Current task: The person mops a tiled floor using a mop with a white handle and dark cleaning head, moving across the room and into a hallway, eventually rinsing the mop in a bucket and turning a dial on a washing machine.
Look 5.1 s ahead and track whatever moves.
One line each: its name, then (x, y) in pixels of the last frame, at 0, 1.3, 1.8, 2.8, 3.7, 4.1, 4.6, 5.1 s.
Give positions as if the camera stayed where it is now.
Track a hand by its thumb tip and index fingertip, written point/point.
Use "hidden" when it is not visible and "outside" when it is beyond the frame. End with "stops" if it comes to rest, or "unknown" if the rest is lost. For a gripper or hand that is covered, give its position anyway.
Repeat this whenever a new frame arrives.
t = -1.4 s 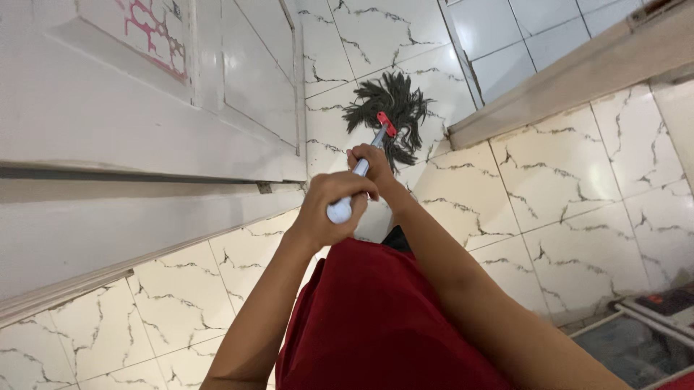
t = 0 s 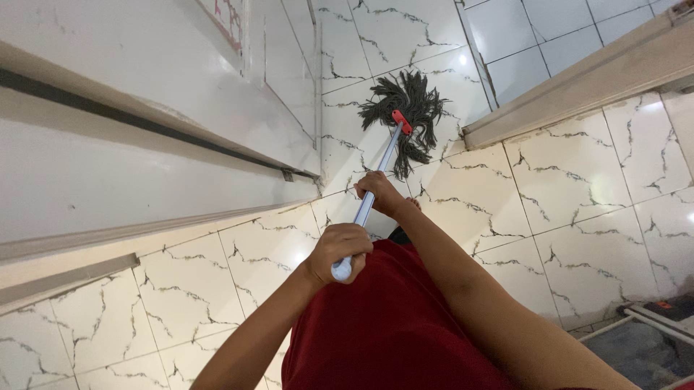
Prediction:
string mop with white handle and dark head: (394, 139) (435, 179) (419, 204) (407, 136) (414, 141) (408, 164) (412, 170) (411, 154)
left hand: (359, 252)/(365, 252) (447, 274)/(453, 274) (431, 309)/(438, 309) (385, 191)/(394, 190) (375, 198)/(385, 199) (376, 249)/(383, 249) (383, 249)/(392, 249) (363, 231)/(373, 233)
right hand: (356, 189)/(368, 197) (407, 208)/(416, 204) (392, 224)/(398, 230) (372, 149)/(377, 159) (369, 155)/(375, 165) (371, 183)/(378, 189) (373, 192)/(380, 196) (365, 193)/(371, 195)

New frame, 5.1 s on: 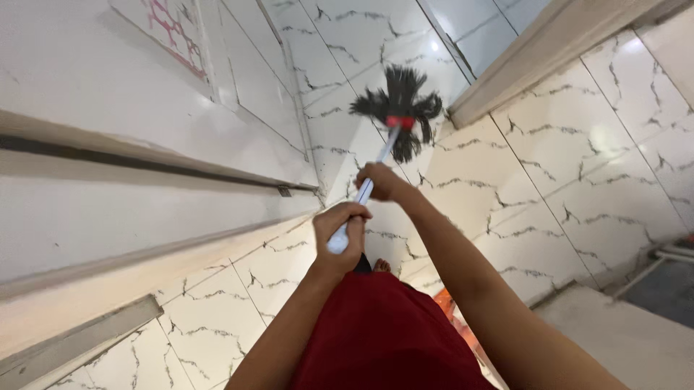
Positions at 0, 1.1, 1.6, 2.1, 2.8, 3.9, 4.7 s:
string mop with white handle and dark head: (391, 138) (386, 132) (385, 159) (381, 172) (360, 158) (391, 112) (403, 77)
left hand: (357, 221)/(368, 220) (369, 219)/(378, 218) (363, 240)/(371, 239) (355, 273)/(362, 272) (344, 208)/(351, 210) (362, 143)/(374, 147) (401, 151)/(410, 152)
right hand: (359, 188)/(364, 189) (364, 185)/(373, 187) (361, 187)/(371, 193) (359, 205)/(368, 208) (340, 171)/(349, 180) (349, 135)/(354, 139) (372, 121)/(384, 130)

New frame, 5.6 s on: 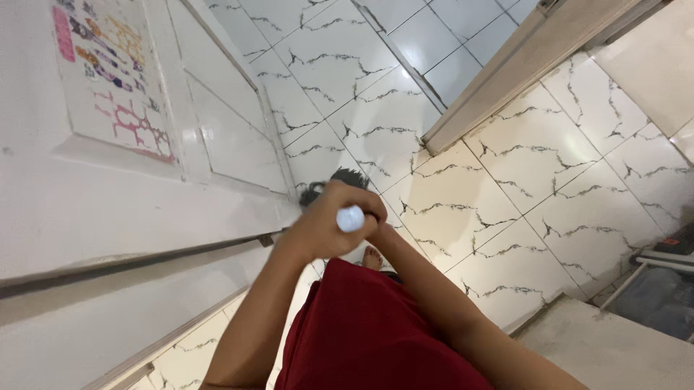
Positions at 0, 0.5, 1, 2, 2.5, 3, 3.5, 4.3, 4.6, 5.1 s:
string mop with white handle and dark head: (345, 190) (397, 153) (339, 226) (349, 168) (335, 190) (341, 186) (345, 176) (363, 177) (369, 188) (368, 167)
left hand: (369, 225)/(378, 224) (369, 215)/(379, 216) (367, 201)/(372, 205) (345, 270)/(351, 271) (331, 300)/(341, 301) (331, 293)/(340, 294) (343, 279)/(349, 280) (362, 250)/(374, 249) (337, 222)/(349, 228) (333, 223)/(342, 227)
right hand: (334, 211)/(328, 207) (355, 179)/(366, 188) (309, 217)/(310, 207) (334, 195)/(340, 207) (326, 211)/(332, 224) (325, 210)/(334, 221) (331, 202)/(340, 214) (343, 196)/(354, 207) (329, 207)/(339, 205) (328, 193)/(344, 200)

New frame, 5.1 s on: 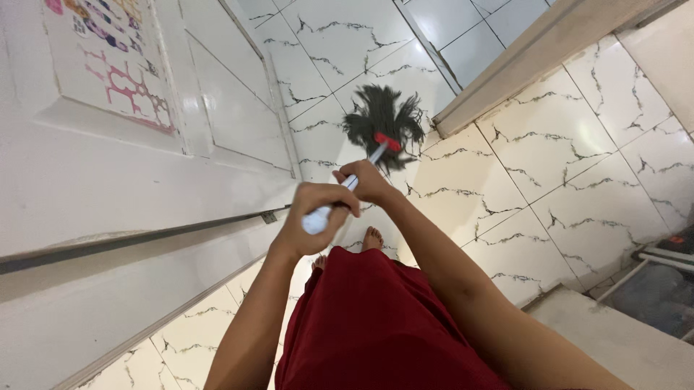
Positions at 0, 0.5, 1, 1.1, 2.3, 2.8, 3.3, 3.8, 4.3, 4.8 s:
string mop with white handle and dark head: (380, 152) (385, 148) (383, 151) (382, 157) (383, 163) (375, 169) (386, 137) (349, 189) (368, 134) (364, 143)
left hand: (341, 211)/(351, 215) (353, 214)/(361, 216) (360, 216)/(367, 219) (355, 218)/(363, 221) (359, 241)/(368, 242) (359, 254)/(366, 254) (358, 249)/(364, 251) (313, 209)/(328, 210) (339, 227)/(351, 226) (326, 227)/(334, 229)
right hand: (335, 176)/(351, 184) (342, 181)/(358, 188) (343, 180)/(361, 185) (341, 186)/(359, 190) (344, 194)/(361, 198) (344, 196)/(360, 203) (355, 186)/(367, 193) (303, 204)/(304, 192) (337, 175)/(351, 183) (332, 186)/(347, 191)

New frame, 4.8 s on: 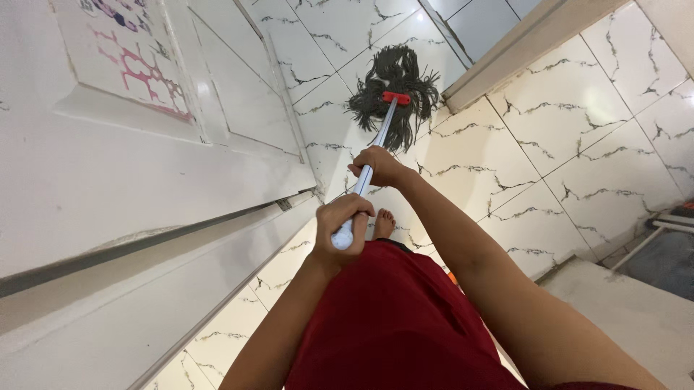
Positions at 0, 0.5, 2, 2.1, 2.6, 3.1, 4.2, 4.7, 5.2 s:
string mop with white handle and dark head: (387, 119) (386, 115) (430, 91) (431, 88) (374, 162) (396, 100) (397, 42) (407, 110) (406, 105)
left hand: (359, 212)/(368, 213) (355, 211)/(363, 212) (430, 227)/(434, 231) (431, 213)/(437, 215) (421, 167)/(432, 169) (406, 180)/(419, 180) (401, 133)/(408, 129) (377, 141)/(380, 140) (411, 190)/(416, 188)
right hand: (350, 168)/(365, 172) (349, 168)/(365, 173) (404, 160)/(412, 158) (403, 151)/(410, 147) (337, 183)/(333, 177) (358, 144)/(374, 145) (374, 120)/(379, 106) (346, 130)/(356, 130) (368, 140)/(378, 147)

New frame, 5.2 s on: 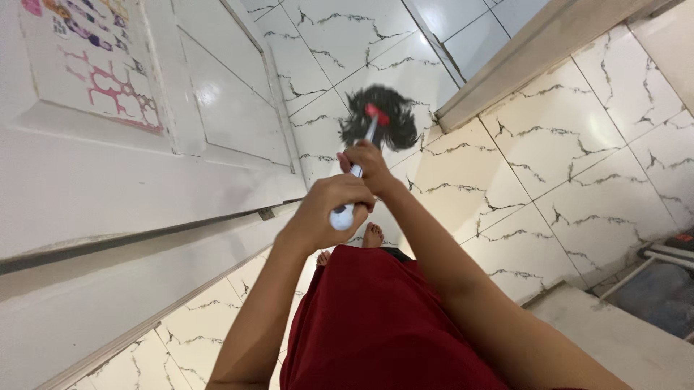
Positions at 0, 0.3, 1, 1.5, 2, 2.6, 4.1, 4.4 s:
string mop with white handle and dark head: (371, 129) (382, 79) (375, 102) (383, 89) (370, 155) (351, 177) (360, 184) (373, 195)
left hand: (362, 211)/(366, 210) (369, 170)/(373, 168) (378, 182)/(378, 184) (365, 163)/(368, 164) (350, 214)/(349, 212) (339, 276)/(343, 273) (327, 284)/(332, 286) (303, 268)/(313, 273)
right hand: (341, 159)/(352, 166) (354, 153)/(362, 139) (354, 148)/(365, 156) (348, 136)/(353, 139) (332, 170)/(342, 179) (328, 206)/(337, 215) (328, 208)/(340, 219) (317, 207)/(325, 211)

